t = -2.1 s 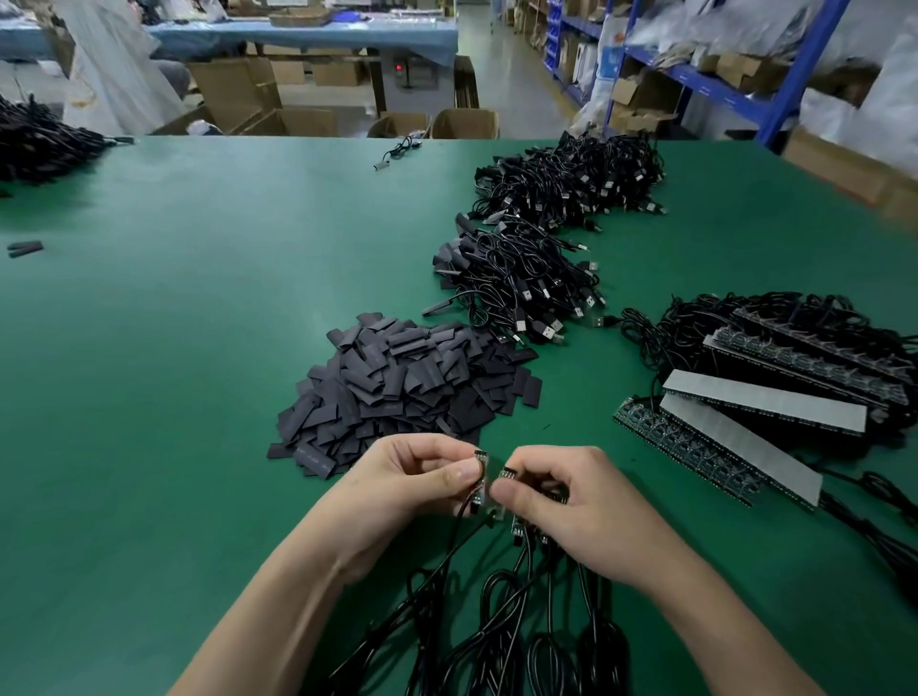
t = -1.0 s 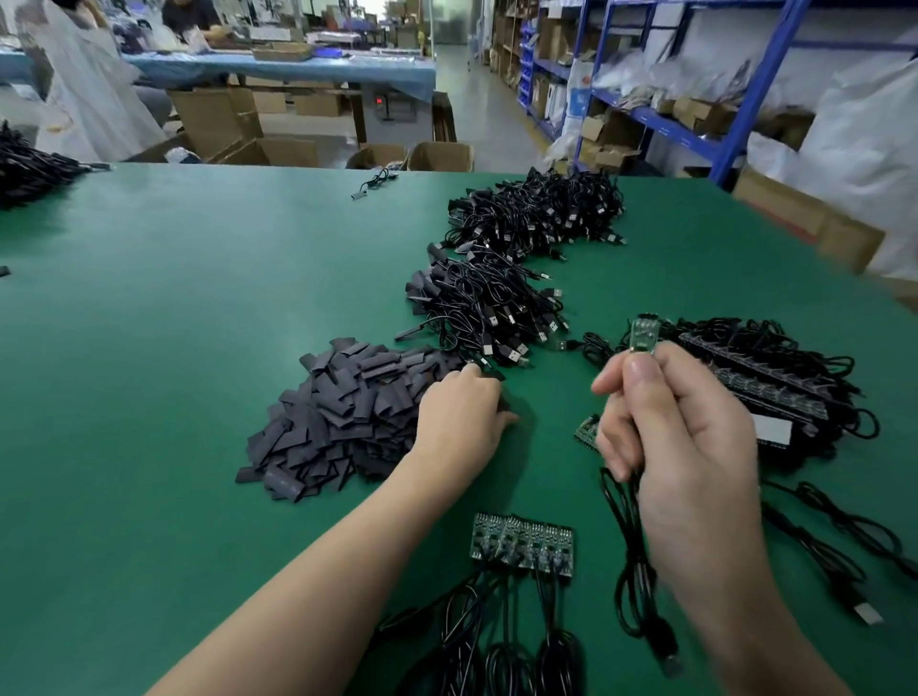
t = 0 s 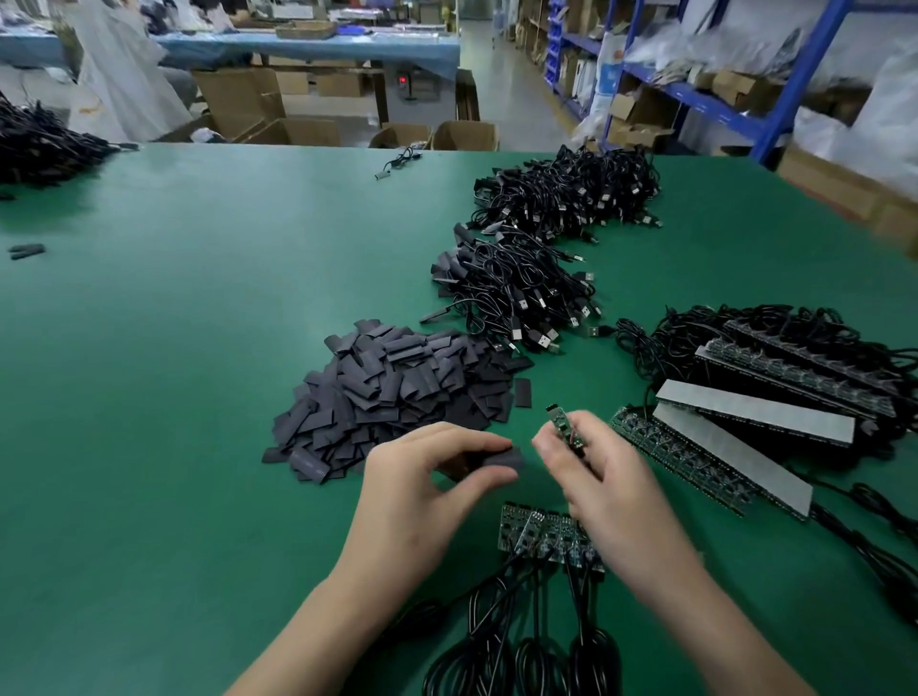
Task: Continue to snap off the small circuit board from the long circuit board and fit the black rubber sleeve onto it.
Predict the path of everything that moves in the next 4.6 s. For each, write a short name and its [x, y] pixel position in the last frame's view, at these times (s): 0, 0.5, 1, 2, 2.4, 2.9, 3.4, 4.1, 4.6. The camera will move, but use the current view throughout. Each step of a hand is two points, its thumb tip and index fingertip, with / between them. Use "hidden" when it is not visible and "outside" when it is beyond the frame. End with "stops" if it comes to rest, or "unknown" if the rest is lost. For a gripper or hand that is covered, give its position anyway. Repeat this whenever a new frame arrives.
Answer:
small circuit board with USB cable: [565, 429] [519, 465] [522, 474] [526, 503] [523, 482] [517, 496] [513, 467] [519, 451] [521, 453]
black rubber sleeve: [498, 461] [486, 456] [491, 465] [495, 499] [489, 480] [500, 495] [510, 466] [519, 451] [521, 453]
left hand: [514, 472]/[510, 444] [495, 464]/[498, 444] [499, 474]/[499, 453] [512, 518]/[514, 487] [507, 493]/[503, 468] [508, 499]/[510, 479] [496, 472]/[488, 434] [491, 462]/[497, 422] [491, 458]/[496, 433]
right hand: [541, 435]/[543, 444] [534, 465]/[525, 495] [536, 474]/[522, 507] [534, 493]/[541, 531] [532, 487]/[529, 491] [526, 496]/[520, 517] [531, 475]/[522, 493] [518, 474]/[533, 478] [524, 472]/[539, 476]

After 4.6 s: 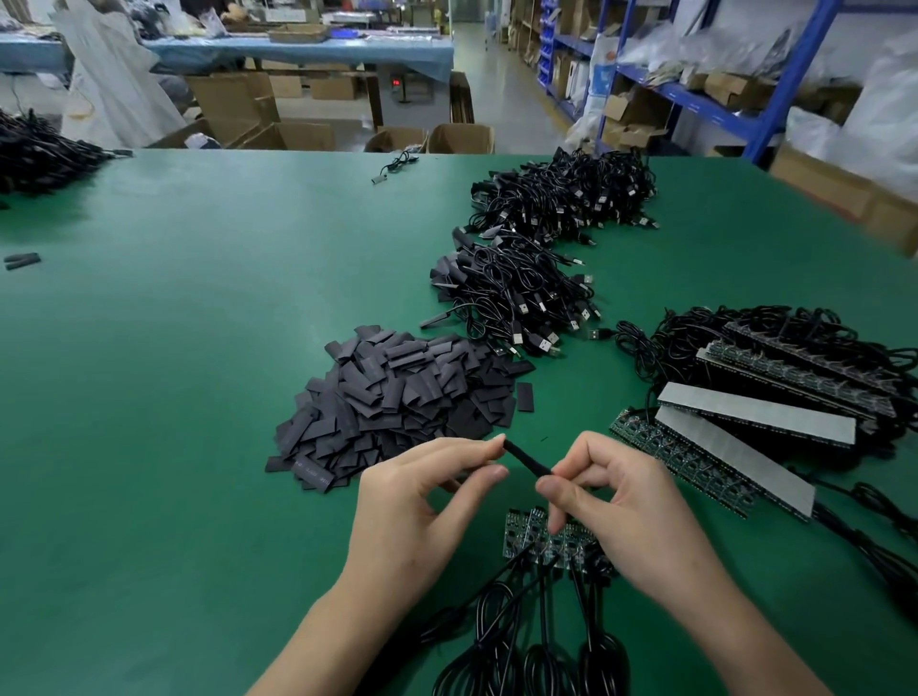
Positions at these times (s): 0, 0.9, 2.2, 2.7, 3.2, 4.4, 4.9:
small circuit board with USB cable: [526, 459] [520, 323] hidden hidden hidden hidden hidden
small circuit board with USB cable: [535, 532] hidden [558, 481] [562, 427] [632, 406] [553, 444] [543, 446]
black rubber sleeve: [526, 459] [518, 323] hidden hidden hidden hidden hidden
black rubber sleeve: [525, 397] [525, 397] [525, 397] [525, 397] [523, 396] [519, 489] [507, 497]
left hand: [496, 466]/[501, 440] [538, 522]/[516, 478] [506, 482]/[517, 509] [548, 520]/[529, 521] [535, 398]/[531, 366] [495, 477]/[508, 476] [531, 512]/[518, 471]
right hand: [530, 478]/[545, 482] [578, 378]/[577, 397] [557, 452]/[568, 460] [547, 446]/[518, 454] [654, 420]/[620, 459] [534, 484]/[537, 498] [525, 489]/[524, 503]

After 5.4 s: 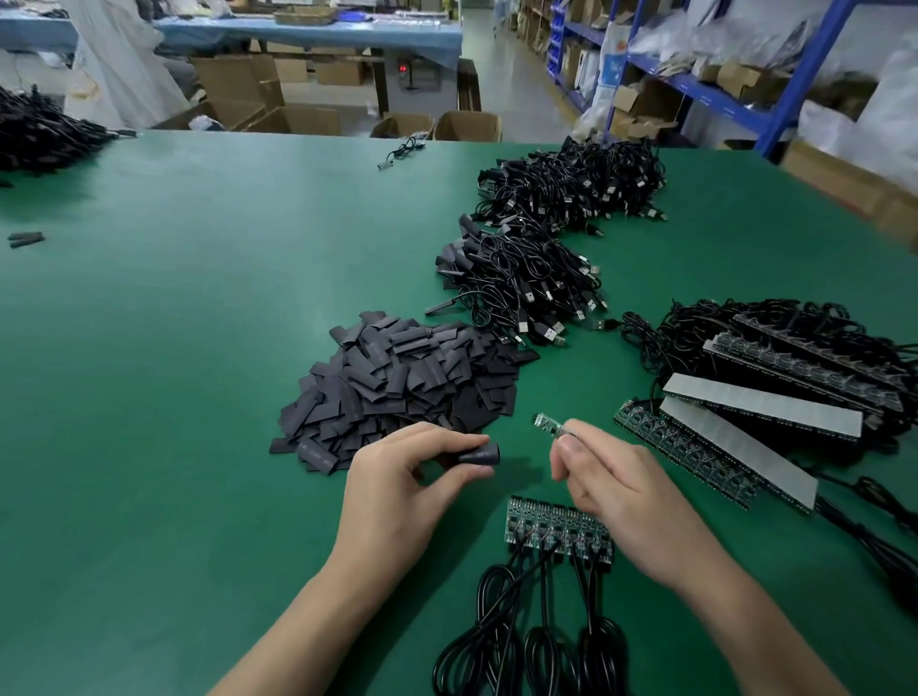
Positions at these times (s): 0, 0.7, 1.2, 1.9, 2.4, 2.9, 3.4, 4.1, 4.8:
small circuit board with USB cable: [554, 428] [528, 469] [527, 481] [531, 484] [526, 475] [518, 484] [515, 494] [503, 449] [501, 446]
black rubber sleeve: [475, 455] [491, 468] [492, 472] [497, 483] [497, 477] [504, 484] [510, 492] [502, 446] [499, 444]
left hand: [489, 468]/[485, 442] [501, 482]/[498, 454] [503, 484]/[502, 455] [507, 489]/[509, 467] [510, 493]/[507, 460] [512, 486]/[508, 464] [514, 491]/[516, 474] [479, 452]/[475, 425] [475, 442]/[477, 420]
right hand: [562, 436]/[560, 483] [540, 462]/[539, 523] [537, 479]/[542, 540] [526, 483]/[519, 520] [529, 488]/[534, 478] [529, 490]/[531, 494] [527, 497]/[524, 505] [525, 475]/[520, 492] [524, 498]/[521, 480]

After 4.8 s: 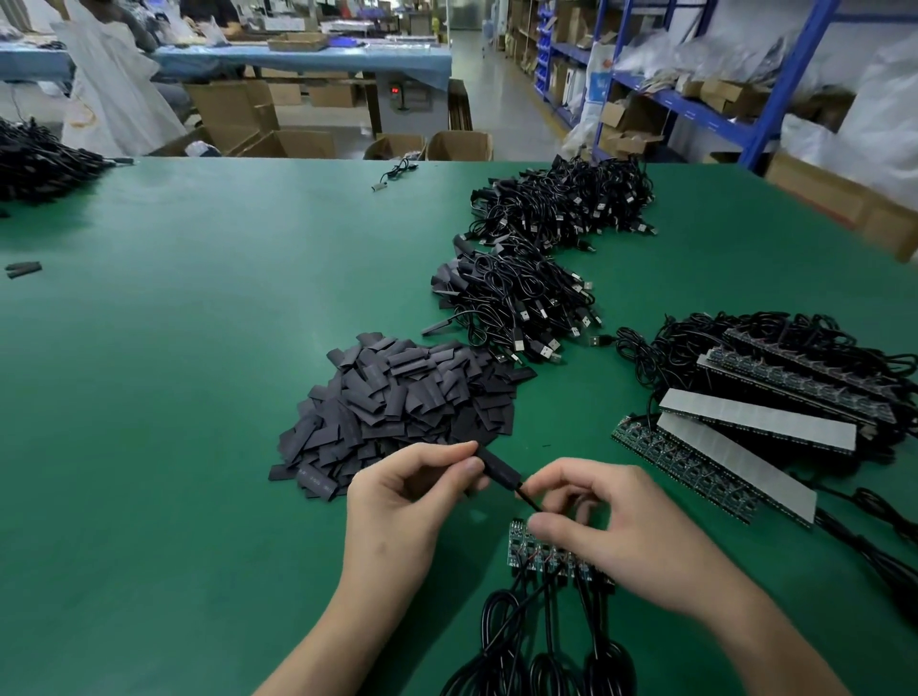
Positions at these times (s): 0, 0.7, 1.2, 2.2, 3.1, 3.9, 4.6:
long circuit board with black cables: [554, 554] [548, 558] [536, 520] [549, 533] hidden [546, 499] [543, 523]
small circuit board with USB cable: hidden hidden hidden hidden [550, 472] [581, 463] [672, 391]
left hand: [475, 466]/[476, 444] [549, 554]/[523, 509] [510, 518]/[511, 503] [517, 529]/[511, 520] [475, 407]/[478, 420] [507, 520]/[514, 510] outside/[644, 686]
right hand: [526, 521]/[522, 503] [526, 215]/[541, 206] [512, 528]/[521, 527] [515, 539]/[513, 505] [554, 472]/[544, 451] [568, 464]/[561, 458] [678, 401]/[632, 391]

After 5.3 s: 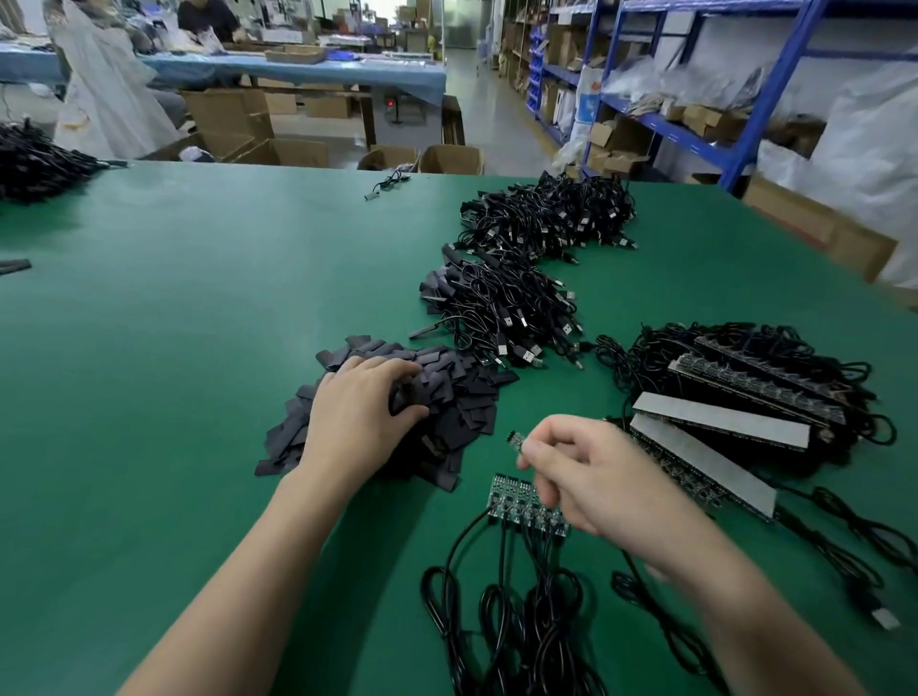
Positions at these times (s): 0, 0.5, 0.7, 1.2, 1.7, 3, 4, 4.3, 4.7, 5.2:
small circuit board with USB cable: [522, 445] [525, 454] [527, 458] [521, 463] [503, 484] [503, 505] [505, 495] [503, 494] [494, 499] [495, 453]
black rubber sleeve: [406, 393] [504, 465] [512, 450] [477, 467] [477, 482] [478, 508] [477, 494] [482, 499] [485, 499] [493, 451]
left hand: [429, 408]/[417, 365] [511, 486]/[507, 436] [503, 482]/[499, 426] [488, 467]/[485, 446] [492, 484]/[485, 467] [496, 517]/[505, 487] [498, 500]/[488, 481] [500, 502]/[492, 481] [500, 501]/[495, 479] [471, 457]/[467, 436]
right hand: [523, 446]/[520, 476] [505, 450]/[479, 480] [506, 464]/[486, 467] [497, 473]/[511, 480] [514, 481]/[510, 511] [504, 494]/[511, 525] [510, 492]/[521, 518] [504, 501]/[512, 515] [500, 494]/[507, 518] [518, 462]/[506, 488]

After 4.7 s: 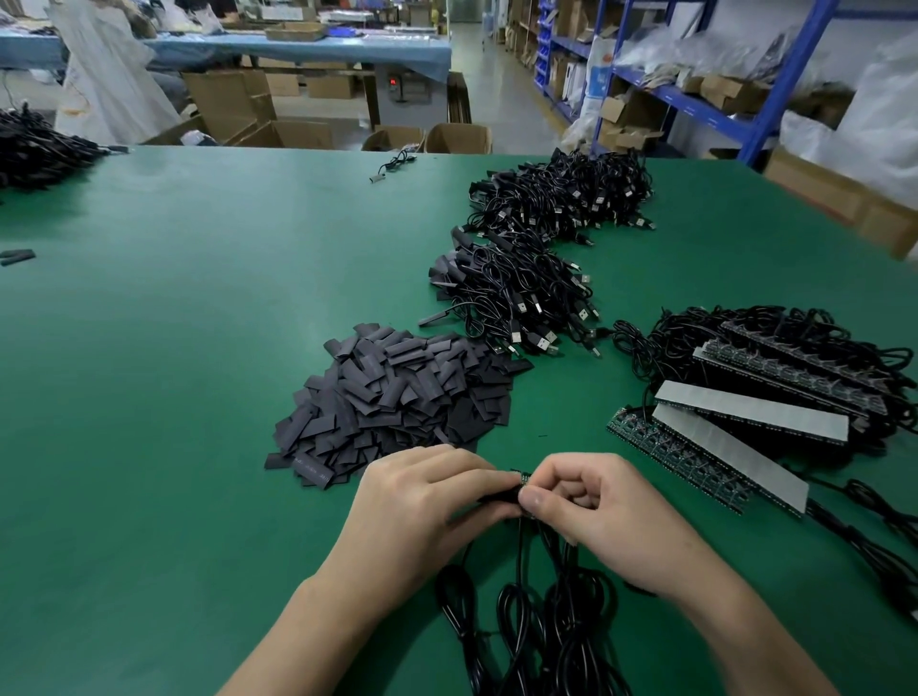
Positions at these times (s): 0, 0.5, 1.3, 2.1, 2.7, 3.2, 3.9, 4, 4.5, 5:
long circuit board with black cables: [534, 502] [534, 502] [534, 502] [535, 482] [546, 497] [542, 497] [548, 498] [549, 498] [553, 492] [538, 500]
small circuit board with USB cable: [512, 495] [513, 446] [523, 375] hidden hidden hidden hidden hidden hidden hidden
small circuit board with USB cable: hidden hidden hidden hidden hidden hidden hidden hidden [507, 486] [495, 468]
black rubber sleeve: [502, 495] [510, 445] [521, 375] hidden hidden hidden hidden hidden hidden hidden
left hand: [519, 498]/[512, 474] [488, 452]/[483, 429] [492, 459]/[492, 427] [507, 471]/[505, 473] [514, 482]/[510, 491] [511, 484]/[509, 493] [514, 485]/[513, 496] [515, 483]/[513, 494] [512, 476]/[515, 485] [506, 470]/[491, 473]
right hand: [518, 490]/[525, 515] [536, 457]/[524, 484] [580, 416]/[568, 430] [521, 482]/[522, 487] [509, 491]/[507, 490] [506, 495]/[510, 499] [510, 496]/[517, 499] [511, 496]/[516, 497] [512, 492]/[510, 492] [502, 499]/[495, 475]

